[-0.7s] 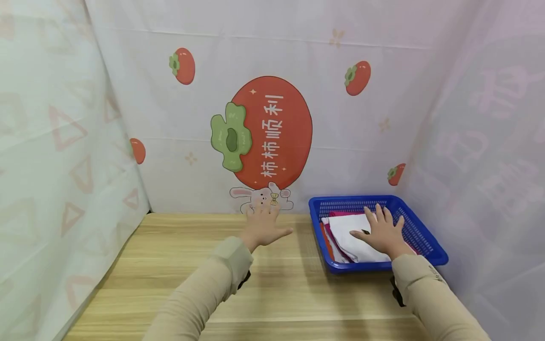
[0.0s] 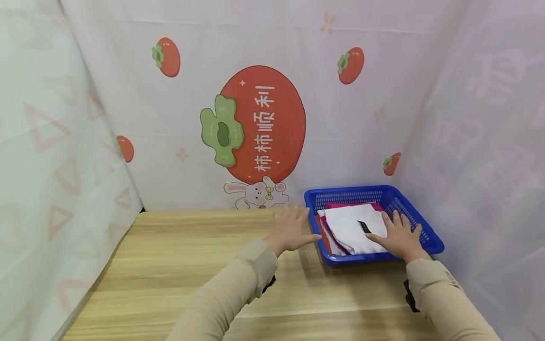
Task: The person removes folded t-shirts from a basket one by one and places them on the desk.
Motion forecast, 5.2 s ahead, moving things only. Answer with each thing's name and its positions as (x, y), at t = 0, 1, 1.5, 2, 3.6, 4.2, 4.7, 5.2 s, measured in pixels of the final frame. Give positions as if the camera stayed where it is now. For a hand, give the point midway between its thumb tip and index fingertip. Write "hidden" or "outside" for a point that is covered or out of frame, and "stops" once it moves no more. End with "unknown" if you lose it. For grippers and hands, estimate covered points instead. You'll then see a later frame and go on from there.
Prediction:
folded white t-shirt with black label: (356, 228) (356, 228) (361, 227) (361, 228) (360, 228) (363, 225) (344, 213) (301, 219)
left hand: (316, 223) (343, 230) (347, 236) (341, 232) (351, 234) (346, 228) (322, 214) (276, 220)
right hand: (378, 225) (397, 235) (394, 238) (397, 237) (396, 228) (396, 224) (376, 212) (330, 218)

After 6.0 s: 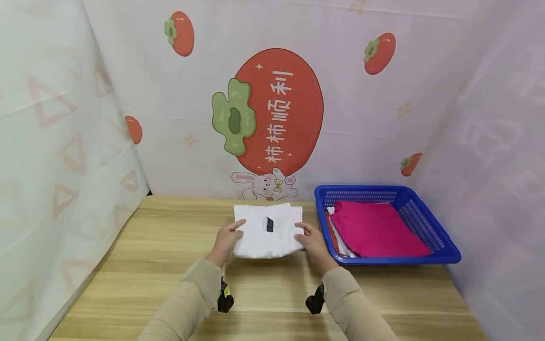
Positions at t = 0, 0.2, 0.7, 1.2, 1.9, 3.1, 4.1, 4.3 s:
folded white t-shirt with black label: (268, 230) (260, 234) (255, 234) stops
left hand: (243, 227) (235, 230) (230, 231) (228, 237) (225, 233) (282, 228) (341, 241) (346, 244)
right hand: (295, 231) (286, 235) (281, 238) (283, 246) (286, 244) (349, 227) (406, 236) (407, 237)

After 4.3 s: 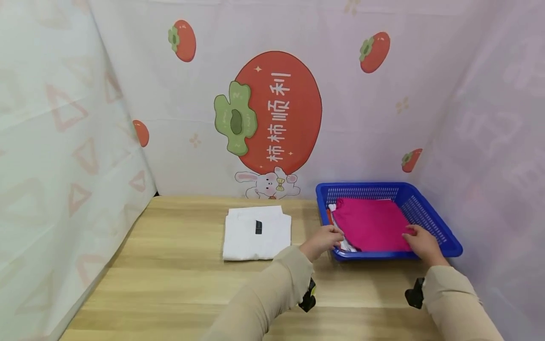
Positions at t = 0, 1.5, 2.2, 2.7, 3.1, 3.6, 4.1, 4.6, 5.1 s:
folded pink t-shirt: (373, 225) (373, 226) (372, 226) (373, 226) (374, 226) (375, 226) (374, 227) (375, 225) (373, 214)
left hand: (345, 238) (359, 237) (361, 237) (365, 236) (367, 236) (366, 235) (365, 236) (358, 228) (350, 213)

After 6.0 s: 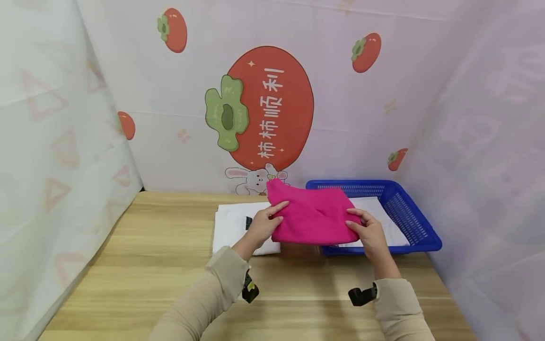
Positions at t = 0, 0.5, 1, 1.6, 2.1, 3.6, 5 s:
folded pink t-shirt: (313, 215) (275, 221) (234, 219) (196, 217) (178, 228) (172, 234) (169, 237)
left hand: (287, 210) (247, 212) (203, 211) (167, 208) (147, 221) (137, 228) (225, 216)
right hand: (347, 216) (308, 221) (265, 222) (226, 220) (206, 233) (204, 236) (289, 222)

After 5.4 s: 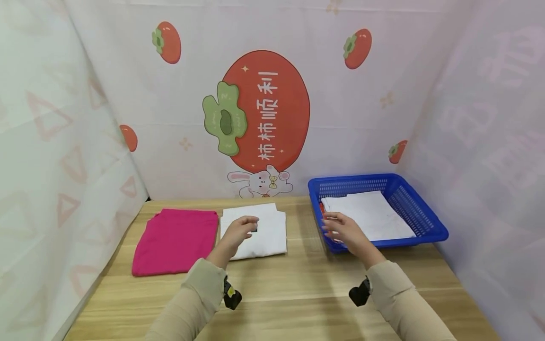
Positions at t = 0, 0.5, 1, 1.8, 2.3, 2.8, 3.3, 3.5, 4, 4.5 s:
left hand: (258, 223) (289, 220) (324, 224) (352, 232) (351, 235) (349, 232) (348, 232) (347, 231) (352, 228) (352, 228)
right hand: (325, 219) (365, 218) (383, 216) (397, 222) (397, 225) (393, 228) (392, 229) (392, 225) stops

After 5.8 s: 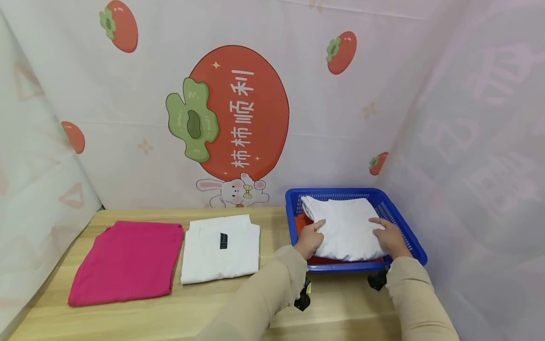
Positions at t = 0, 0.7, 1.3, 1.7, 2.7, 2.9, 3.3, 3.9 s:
folded plain white t-shirt: (345, 227) (331, 227) (286, 253) (255, 271) (226, 324) (226, 326) stops
left hand: (323, 231) (304, 226) (256, 257) (225, 279) (193, 332) (192, 336) outside outside
right hand: (374, 226) (365, 222) (323, 248) (293, 262) (264, 313) (265, 318) (270, 325) (272, 326)

